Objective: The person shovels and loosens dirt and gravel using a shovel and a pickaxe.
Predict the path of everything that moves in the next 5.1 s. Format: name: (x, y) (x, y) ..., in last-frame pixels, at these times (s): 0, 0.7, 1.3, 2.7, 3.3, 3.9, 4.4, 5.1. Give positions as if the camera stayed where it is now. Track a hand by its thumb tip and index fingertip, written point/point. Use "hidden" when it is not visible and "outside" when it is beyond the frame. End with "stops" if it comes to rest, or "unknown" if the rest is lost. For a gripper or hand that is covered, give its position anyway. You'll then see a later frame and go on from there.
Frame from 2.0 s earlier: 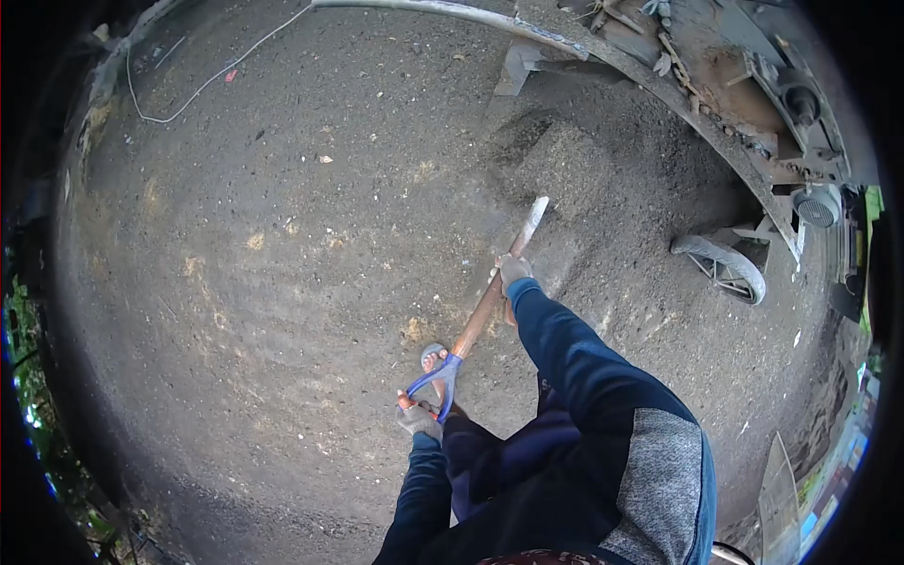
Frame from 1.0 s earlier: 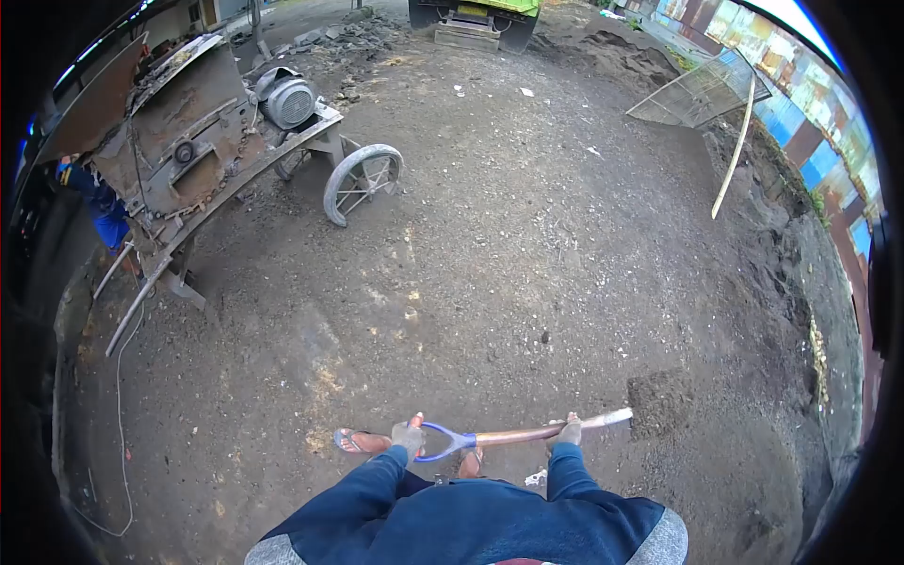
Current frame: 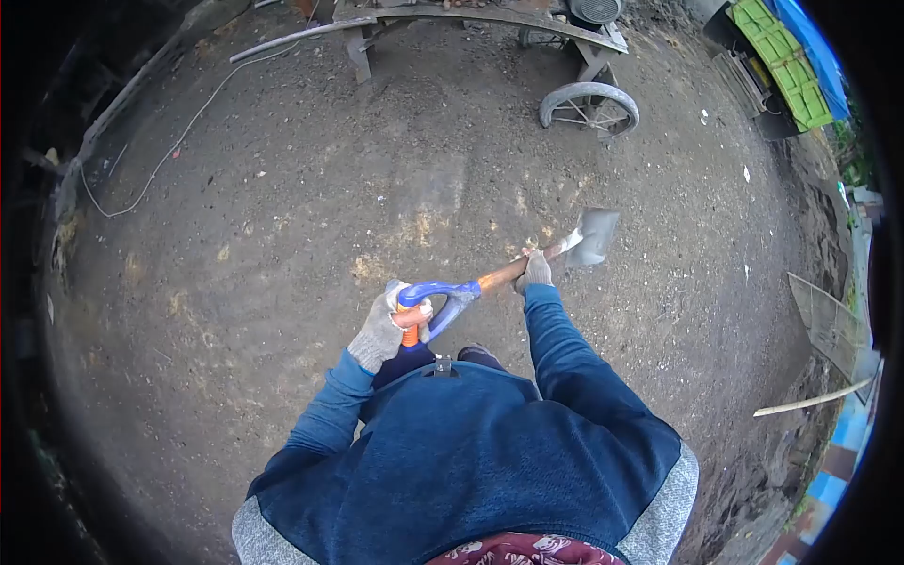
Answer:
shovel with wooden shaft and blue D-handle: (514, 268) (373, 245) (418, 133) (620, 535) (575, 488) (539, 243) (428, 265) (485, 148)
left hand: (430, 311)/(427, 307) (309, 375)/(331, 377) (372, 184)/(385, 187) (618, 471)/(607, 475) (623, 506)/(616, 498) (425, 308)/(439, 322) (374, 374)/(398, 378) (444, 221)/(457, 226)
right hand: (528, 249)/(526, 252) (364, 265)/(364, 269) (417, 135)/(416, 138) (620, 533)/(618, 531) (562, 472)/(560, 469) (524, 238)/(525, 242) (414, 280)/(413, 283) (476, 161)/(473, 166)

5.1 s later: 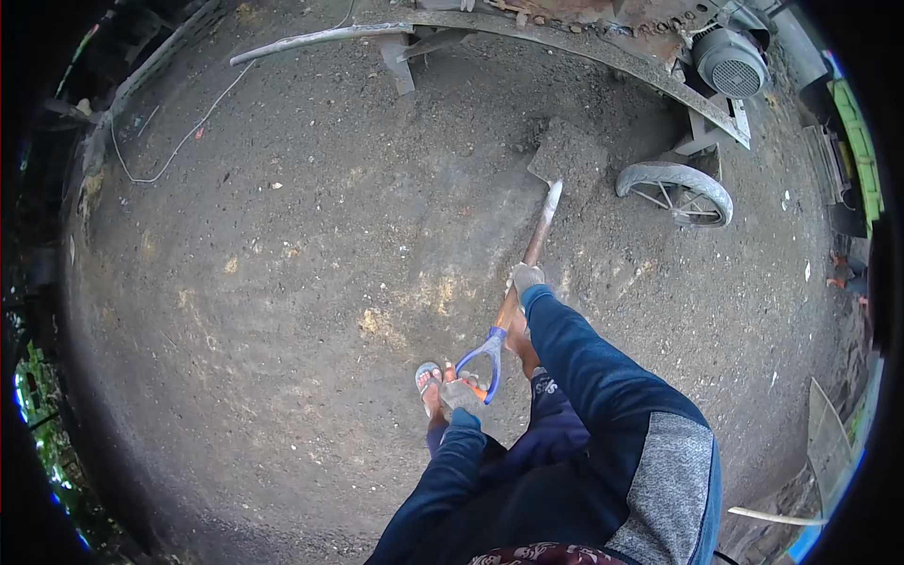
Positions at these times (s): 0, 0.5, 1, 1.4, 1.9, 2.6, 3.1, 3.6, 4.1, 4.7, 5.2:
shovel with wooden shaft and blue D-handle: (530, 260) (467, 424) outside outside (534, 541) (442, 421) (567, 268) (520, 370) (517, 514) outside outside
left hand: (446, 366)/(460, 379) (302, 456)/(310, 463) outside outside outside (370, 513)/(387, 524) (503, 363)/(521, 374) (391, 459)/(411, 473) (429, 516)/(425, 522) outside outside
right hand: (517, 263)/(511, 268) (444, 403)/(442, 404) outside outside (541, 497)/(542, 496) (428, 430)/(428, 430) (549, 278)/(548, 285) (494, 368)/(491, 368) (516, 487)/(514, 485) outside (522, 558)/(520, 557)

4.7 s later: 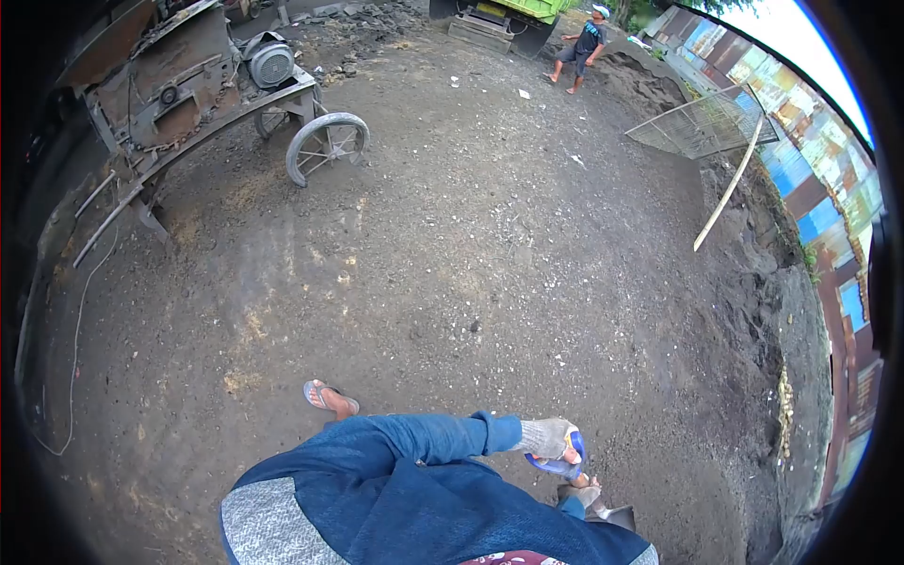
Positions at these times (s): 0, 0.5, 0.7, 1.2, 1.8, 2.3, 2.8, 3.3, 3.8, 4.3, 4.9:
shovel with wooden shaft and blue D-handle: (578, 479) (405, 373) (307, 340) (193, 300) (181, 242) (191, 267) (218, 304) (213, 331) (260, 369) (667, 443) (505, 399)
left hand: (573, 457)/(566, 449) (390, 406)/(384, 401) (267, 380)/(270, 387) (203, 344)/(205, 344) (201, 265)/(200, 266) (201, 302)/(202, 302) (227, 364)/(231, 355) (218, 430)/(229, 423) (174, 457)/(188, 469) (611, 389)/(604, 404) (513, 366)/(504, 368)
right hand: (595, 474)/(588, 474) (406, 366)/(405, 369) (319, 332)/(323, 334) (208, 319)/(210, 326) (189, 256)/(196, 255) (199, 284)/(205, 283) (220, 306)/(223, 308) (217, 326)/(217, 328) (260, 355)/(262, 358) (665, 440)/(665, 438) (501, 398)/(498, 401)

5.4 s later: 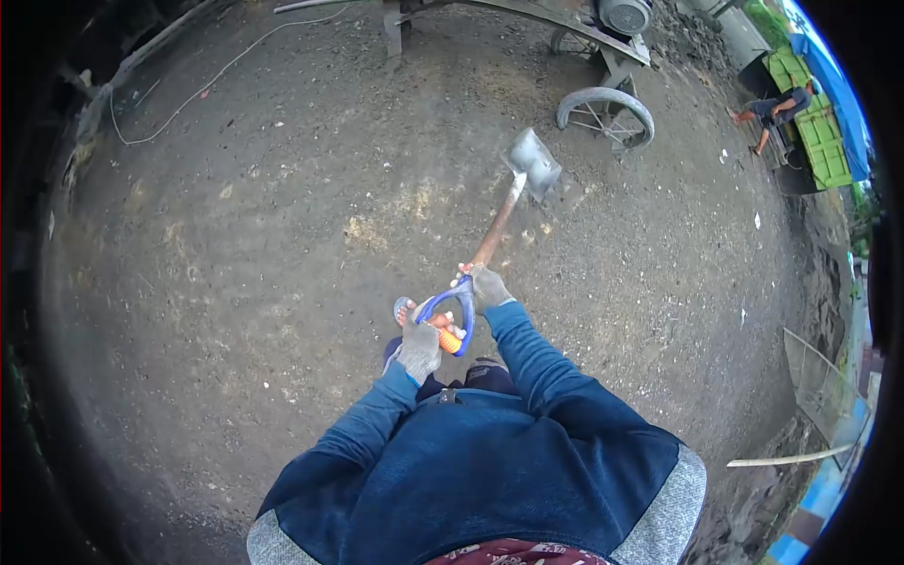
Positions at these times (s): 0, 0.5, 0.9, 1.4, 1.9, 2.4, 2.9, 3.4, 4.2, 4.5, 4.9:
shovel with wooden shaft and blue D-handle: (487, 247) (409, 168) (418, 54) (416, 91) (417, 131) (407, 175) (433, 259) (602, 533) (571, 352) (526, 227) (458, 182)
left hand: (448, 315)/(446, 316) (405, 210)/(405, 212) (424, 72)/(423, 73) (410, 125)/(411, 127) (396, 184)/(406, 185) (338, 278)/(353, 284) (283, 259)/(290, 280) (618, 460)/(599, 467) (576, 396)/(562, 384) (501, 290)/(500, 290) (457, 229)/(459, 231)
right hand: (466, 265)/(463, 268) (404, 193)/(413, 195) (418, 73)/(423, 76) (410, 108)/(415, 107) (411, 137)/(413, 140) (405, 181)/(403, 183) (438, 244)/(435, 248) (606, 538)/(602, 534) (562, 323)/(560, 326) (505, 242)/(507, 244) (452, 210)/(462, 203)

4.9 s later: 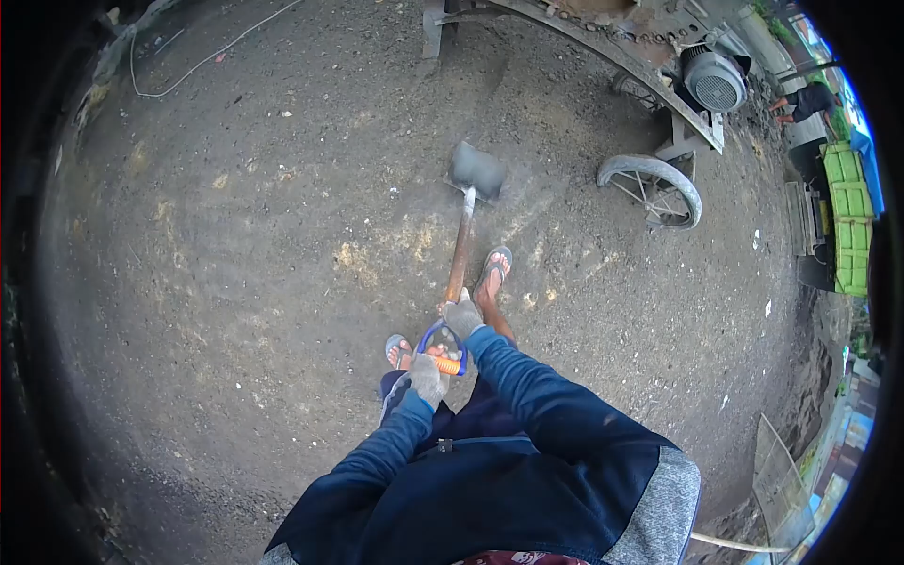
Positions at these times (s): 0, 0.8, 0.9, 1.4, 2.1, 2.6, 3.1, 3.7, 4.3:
shovel with wooden shaft and blue D-handle: (458, 273) (489, 132) (488, 136) (455, 242) (481, 411) outside (550, 519) (514, 301) (551, 125)
left hand: (440, 343)/(442, 344) (470, 174)/(472, 176) (465, 195)/(470, 198) (392, 335)/(411, 338) (342, 407)/(343, 424) outside (558, 559)/(549, 551) (504, 362)/(504, 366) (542, 160)/(542, 161)
right hand: (445, 299)/(459, 288) (480, 158)/(480, 160) (480, 166)/(481, 170) (447, 239)/(445, 241) (484, 381)/(482, 383) outside (545, 483)/(541, 482) (502, 312)/(506, 312) (539, 142)/(545, 145)

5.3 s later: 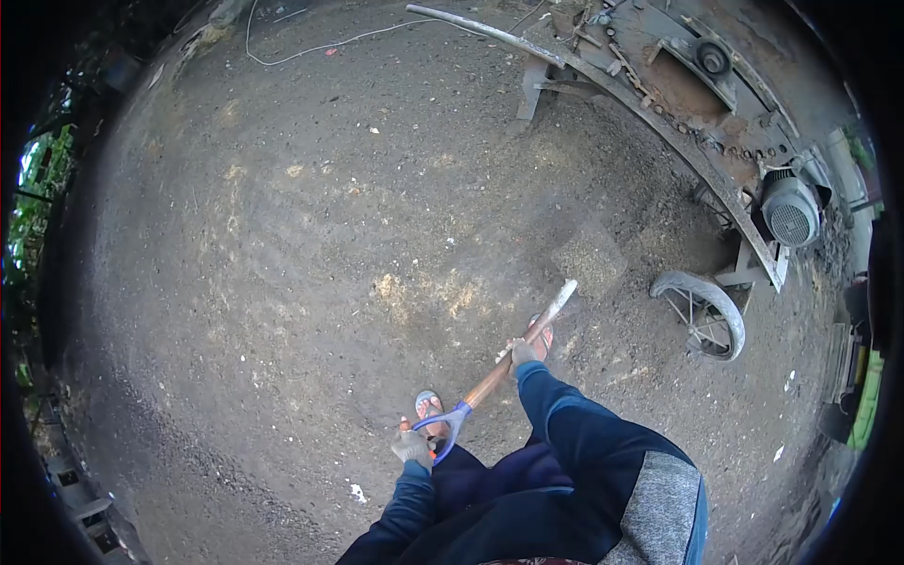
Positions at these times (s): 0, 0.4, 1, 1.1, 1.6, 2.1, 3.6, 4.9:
shovel with wooden shaft and blue D-handle: (514, 355) (477, 435) outside outside outside (522, 432) (555, 351) outside
left hand: (404, 419)/(416, 432) (304, 424)/(311, 441) outside outside outside (465, 485)/(464, 483) (451, 406)/(464, 415) outside
right hand: (517, 333)/(515, 337) (493, 399)/(492, 400) outside outside outside (495, 432)/(494, 432) (562, 328)/(561, 330) outside

